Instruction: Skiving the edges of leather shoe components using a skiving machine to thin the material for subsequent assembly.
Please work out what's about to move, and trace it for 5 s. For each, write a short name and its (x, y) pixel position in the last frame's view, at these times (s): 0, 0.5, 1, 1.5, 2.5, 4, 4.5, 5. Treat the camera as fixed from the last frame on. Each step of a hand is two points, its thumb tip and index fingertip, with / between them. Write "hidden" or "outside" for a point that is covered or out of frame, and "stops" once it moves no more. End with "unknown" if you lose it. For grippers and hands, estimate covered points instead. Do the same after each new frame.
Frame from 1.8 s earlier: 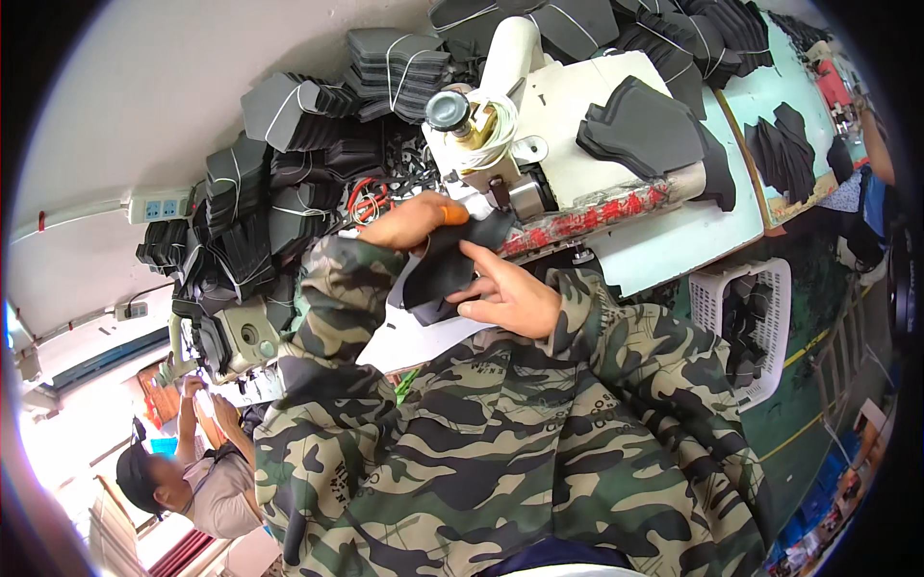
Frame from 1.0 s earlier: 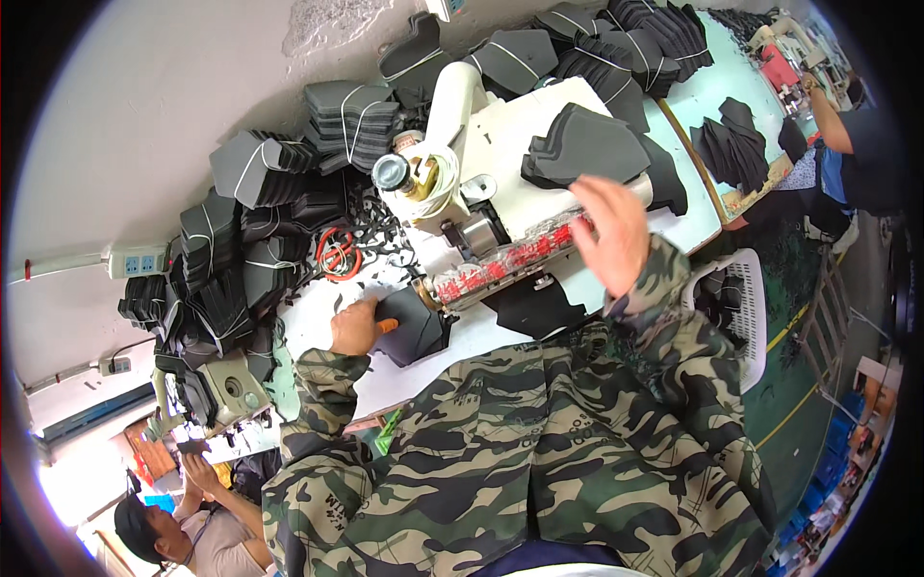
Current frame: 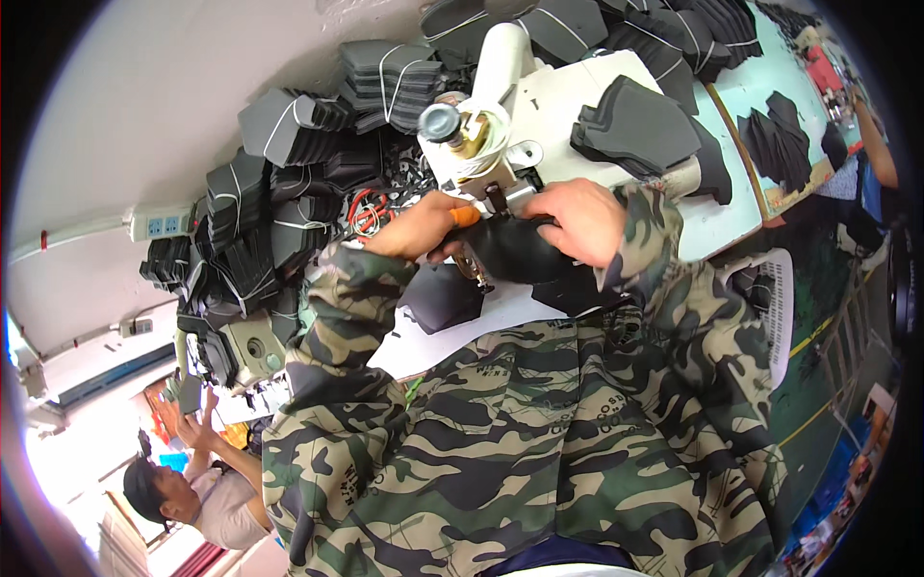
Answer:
black leather shoe piece: (517, 248) (515, 269) (499, 264) (546, 262) (444, 262) (655, 122) stops
left hand: (471, 215)/(479, 230) (495, 251)/(491, 243) (470, 235)/(471, 248) (478, 227)/(493, 228) (461, 196)/(473, 210) (429, 192)/(434, 187) (422, 277)/(390, 247) (441, 278)/(416, 253)
right hand: (550, 232)/(534, 216) (561, 278)/(561, 268) (530, 250)/(521, 229) (555, 245)/(542, 238) (471, 290)/(468, 247) (642, 190)/(650, 157) (574, 188)/(576, 154) (451, 112)/(422, 104)

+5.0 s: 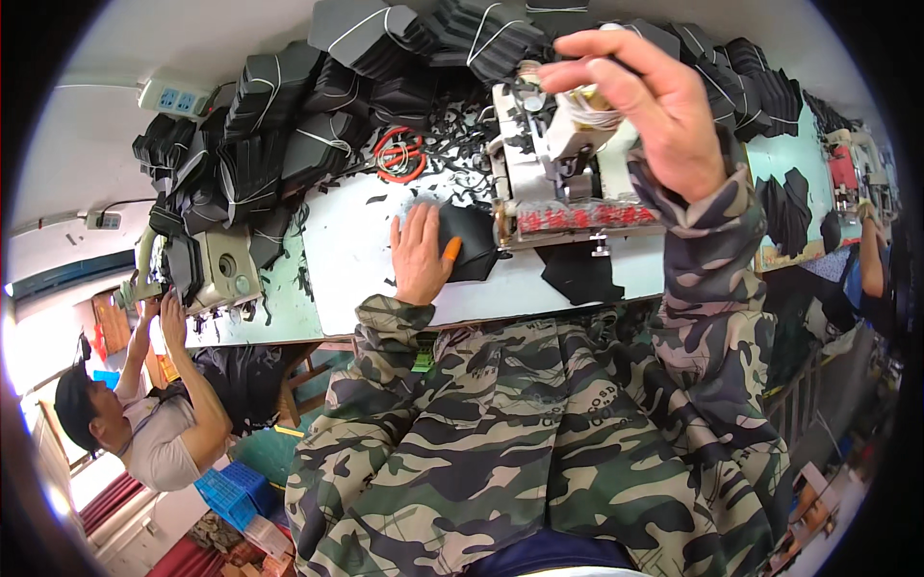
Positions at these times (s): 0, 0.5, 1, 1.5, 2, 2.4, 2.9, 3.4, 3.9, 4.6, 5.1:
black leather shoe piece: (468, 241) (468, 241) (476, 246) (548, 289) (587, 238) (582, 217) (624, 243) (515, 218) (611, 221) (729, 154) (729, 154)
black leather shoe piece: hidden hidden hidden hidden (530, 253) (530, 253) (530, 253) (530, 253) (530, 253) (568, 258) (610, 229)
left hand: (453, 241)/(435, 208) (489, 148)/(497, 148) (448, 246)/(433, 231) (521, 274)/(525, 264) (538, 223)/(537, 237) (527, 181)/(521, 199) (515, 206)/(515, 210) (506, 176)/(511, 191) (512, 183)/(506, 188) (512, 249)/(511, 249) (543, 183)/(543, 196)
right hand: (601, 68)/(562, 48) (554, 288)/(554, 278) (507, 252)/(503, 261) (572, 281)/(560, 271) (591, 253)/(586, 242) (585, 224)/(578, 209) (609, 257)/(599, 231) (511, 265)/(507, 219) (615, 241)/(609, 224) (570, 274)/(559, 258) (612, 226)/(602, 210)

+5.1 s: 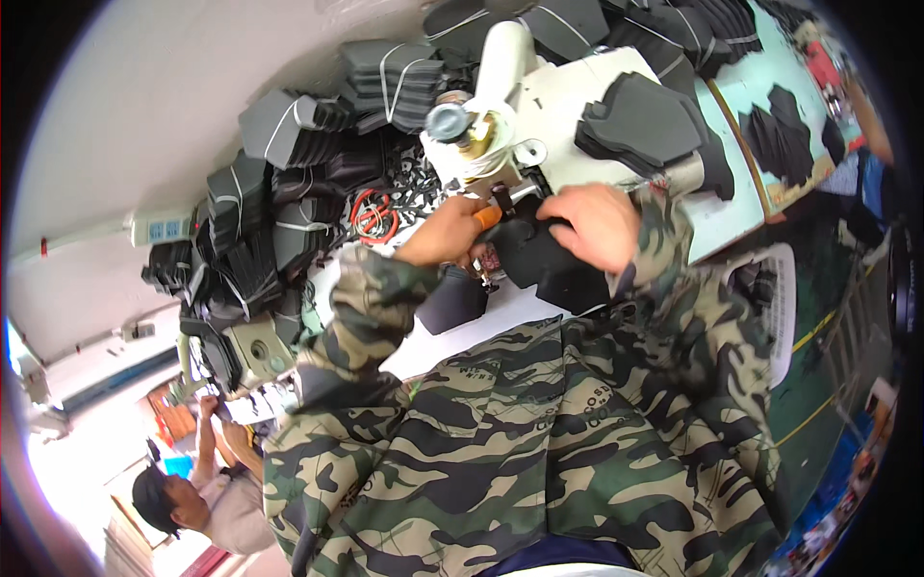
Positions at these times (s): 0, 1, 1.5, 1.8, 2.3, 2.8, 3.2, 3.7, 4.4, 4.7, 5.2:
black leather shoe piece: (534, 248) (449, 273) (543, 244) (649, 117) stops
black leather shoe piece: (452, 300) (452, 300) (452, 300) (449, 300) (496, 323) (468, 263) (528, 244) (519, 270) (512, 252) (557, 242) (742, 55)
left hand: (487, 213)/(494, 223) (456, 222)/(465, 232) (486, 221)/(495, 233) (430, 300)/(415, 288) (485, 312)/(498, 298) (459, 220)/(461, 240) (484, 219)/(495, 223) (493, 259)/(502, 264) (480, 219)/(493, 226) (472, 236)/(491, 225) (559, 130)/(543, 112)
right hand: (561, 232)/(549, 219) (474, 318)/(465, 266) (557, 263)/(549, 238) (651, 165)/(643, 133) (535, 315)/(516, 309) (522, 260)/(512, 235) (560, 224)/(545, 216) (543, 283)/(537, 258) (541, 273)/(542, 236) (567, 247)/(558, 231) (732, 90)/(735, 72)

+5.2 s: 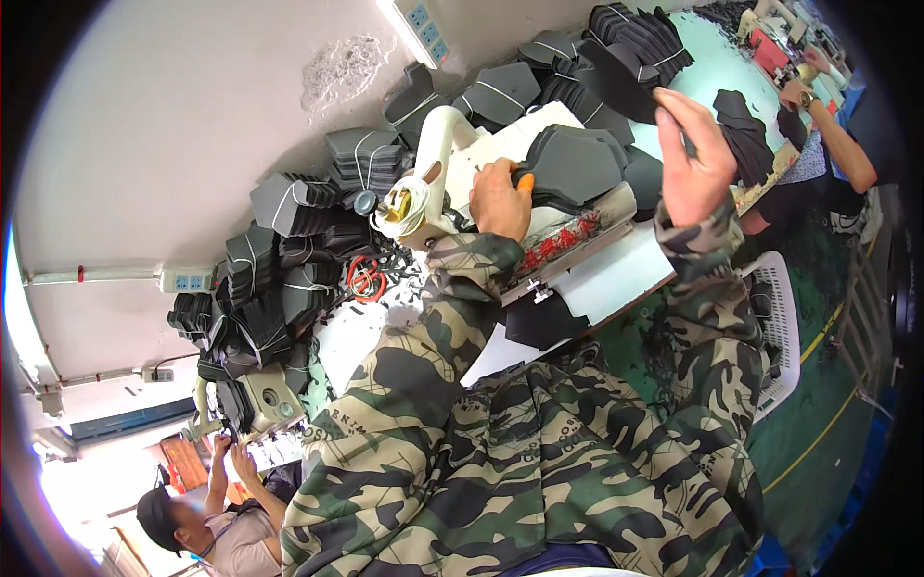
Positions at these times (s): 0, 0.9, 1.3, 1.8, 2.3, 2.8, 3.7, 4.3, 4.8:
black leather shoe piece: (619, 81) (437, 344) (395, 375) (366, 351) (365, 362) (379, 386) (386, 390) (459, 425) hidden
red-handled scissors: (365, 277) (365, 277) (376, 278) (396, 308) (412, 343) (435, 355) (436, 380) (438, 391) (392, 278)
left hand: (529, 183)/(513, 168) (435, 333)/(431, 324) (391, 369)/(383, 377) (368, 345)/(367, 337) (360, 345)/(362, 342) (367, 361)/(367, 357) (367, 373)/(367, 369) (443, 411)/(444, 408) (449, 418)/(446, 407)
right hand: (665, 113)/(665, 94) (436, 324)/(428, 315) (390, 285)/(382, 271) (401, 325)/(399, 289) (407, 367)/(425, 339) (422, 371)/(433, 351) (426, 394)/(449, 378) (437, 400)/(457, 391) (415, 273)/(393, 254)

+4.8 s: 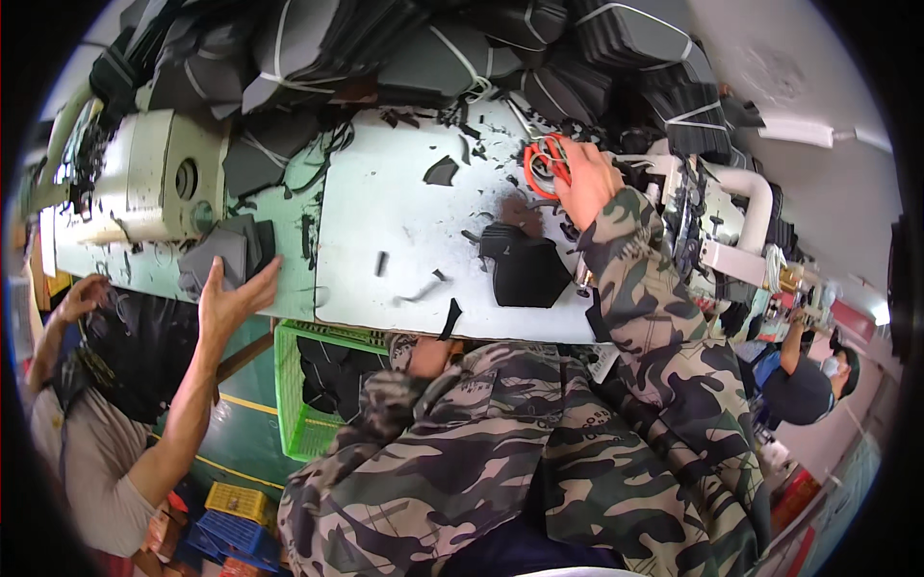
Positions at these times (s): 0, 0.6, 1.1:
red-handled scissors: (544, 159) (607, 178) (607, 178)
left hand: (418, 331)/(413, 313) (450, 351)/(449, 338) (487, 249)/(492, 222)
right hand: (564, 178)/(565, 141) (669, 339)/(676, 328) (704, 268)/(731, 252)

